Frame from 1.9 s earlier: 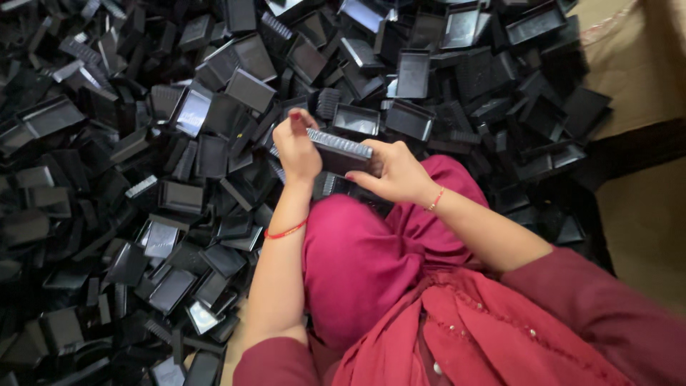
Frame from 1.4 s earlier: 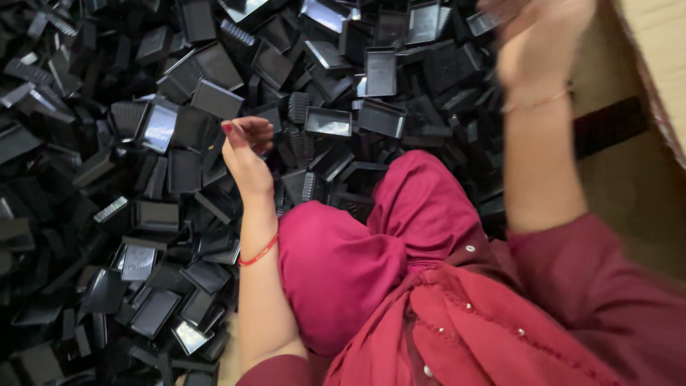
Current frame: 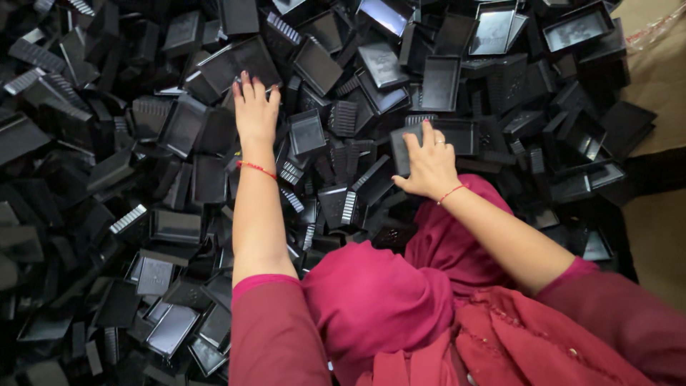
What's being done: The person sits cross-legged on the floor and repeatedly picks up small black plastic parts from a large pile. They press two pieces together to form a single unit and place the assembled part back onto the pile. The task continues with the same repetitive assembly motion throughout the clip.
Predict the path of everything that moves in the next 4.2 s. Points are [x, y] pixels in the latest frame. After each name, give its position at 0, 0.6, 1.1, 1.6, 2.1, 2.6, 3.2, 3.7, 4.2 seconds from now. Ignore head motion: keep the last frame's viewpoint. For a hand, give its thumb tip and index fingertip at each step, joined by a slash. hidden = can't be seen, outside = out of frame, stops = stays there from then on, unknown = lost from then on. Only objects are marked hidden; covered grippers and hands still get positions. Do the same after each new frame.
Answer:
black plastic case half: [407, 149] [382, 110] [367, 134] [372, 164] hidden hidden hidden hidden hidden
black plastic case half: [255, 96] [351, 139] [382, 160] [385, 172] hidden hidden hidden hidden hidden
black plastic case half: [439, 83] [439, 83] [439, 83] [439, 83] [439, 83] [435, 94] [431, 105] [386, 125] [360, 135]
black plastic case half: [184, 125] [184, 125] [184, 125] [184, 125] [184, 125] [184, 125] [187, 127] [321, 124] [358, 153]
left hand: [276, 92]/[277, 69] [328, 131]/[320, 106] [340, 128]/[336, 107] [349, 136]/[331, 135] [292, 131]/[310, 128] [262, 183]/[266, 182] [254, 136]/[221, 113] [288, 116]/[291, 113] [355, 170]/[347, 117]
right hand: [396, 179]/[406, 132] [387, 140]/[395, 94] [397, 143]/[375, 117] [386, 179]/[375, 165] [643, 9]/[636, 2] [393, 59]/[371, 16] [428, 126]/[452, 109] [412, 106]/[411, 92] [366, 144]/[364, 130]

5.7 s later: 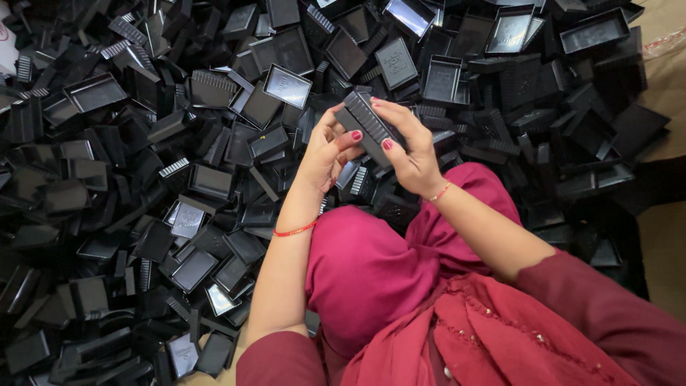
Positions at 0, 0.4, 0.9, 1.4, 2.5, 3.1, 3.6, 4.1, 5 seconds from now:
black plastic case half: [372, 122] [367, 126] [391, 135] hidden hidden hidden hidden hidden hidden
black plastic case half: [362, 131] [361, 131] [391, 134] hidden hidden hidden hidden hidden hidden
black plastic case half: [395, 117] [395, 117] [395, 117] [395, 117] [415, 147] [401, 131] [373, 126] [369, 160] hidden
black plastic case half: hidden hidden hidden hidden hidden [330, 130] [361, 131] [365, 154] hidden
left hand: [357, 134]/[352, 102] [353, 129]/[346, 105] [356, 120]/[355, 116] [291, 110]/[312, 109] [318, 120]/[304, 116] [331, 133]/[322, 105] [370, 140]/[351, 102] [359, 122]/[348, 130] [346, 131]/[355, 133]
right hand: [389, 139]/[379, 107] [381, 153]/[369, 110] [406, 140]/[403, 124] [578, 18]/outside [422, 165]/[408, 144] [412, 134]/[400, 111] [390, 137]/[383, 110] [378, 178]/[370, 163] [430, 87]/[443, 77]

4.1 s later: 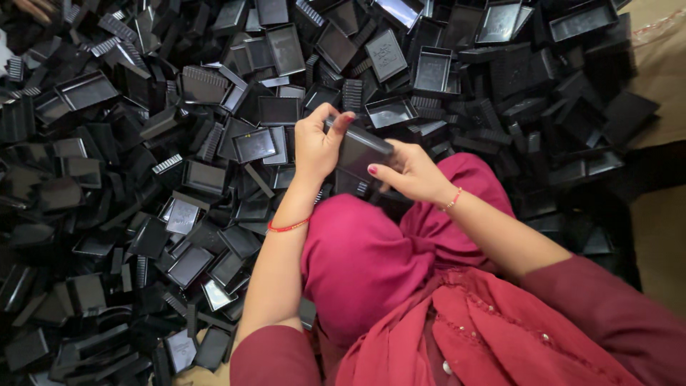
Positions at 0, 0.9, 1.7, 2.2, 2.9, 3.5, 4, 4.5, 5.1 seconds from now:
black plastic case half: [432, 71] [434, 72] [325, 130] [326, 138] [343, 122] [344, 133] [363, 147] hidden hidden
black plastic case half: hidden hidden hidden [402, 40] [362, 121] [350, 128] [366, 149] hidden hidden
embossed black plastic lid: [386, 55] [386, 55] [386, 55] [386, 55] [386, 55] [386, 55] [386, 55] [386, 55] [381, 102]
left hand: [351, 116]/[341, 123] [339, 125]/[348, 127] [313, 115]/[329, 114] [310, 124]/[316, 119] [353, 131]/[341, 99] [343, 131]/[333, 104] [334, 113]/[339, 119] [286, 115]/[324, 115] [249, 163]/[255, 166]
right hand: [371, 171]/[364, 156] [423, 80]/[436, 69] [384, 41]/[393, 21] [389, 54]/[402, 34] [368, 140]/[359, 104] [356, 152]/[353, 112] [369, 165]/[372, 164] [528, 25]/[521, 11] [386, 125]/[369, 87]

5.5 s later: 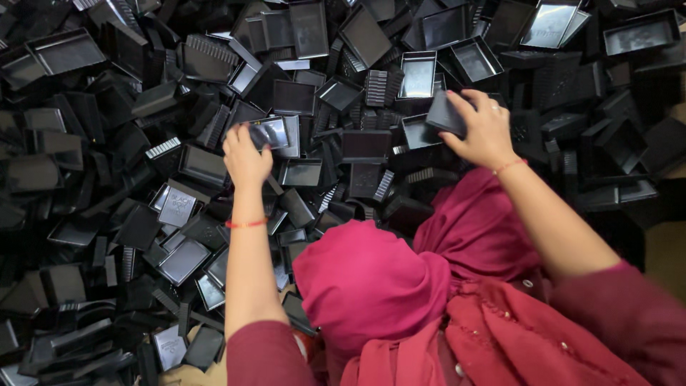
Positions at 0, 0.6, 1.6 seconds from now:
embossed black plastic lid: [447, 114] [464, 123] [457, 119]
black plastic case half: hidden [238, 62] [370, 111]
left hand: [268, 141]/[244, 117] [270, 62]/[239, 33] [333, 101]/[340, 78]
right hand: [444, 135]/[450, 92] [452, 148]/[469, 109] [440, 139]/[458, 99]

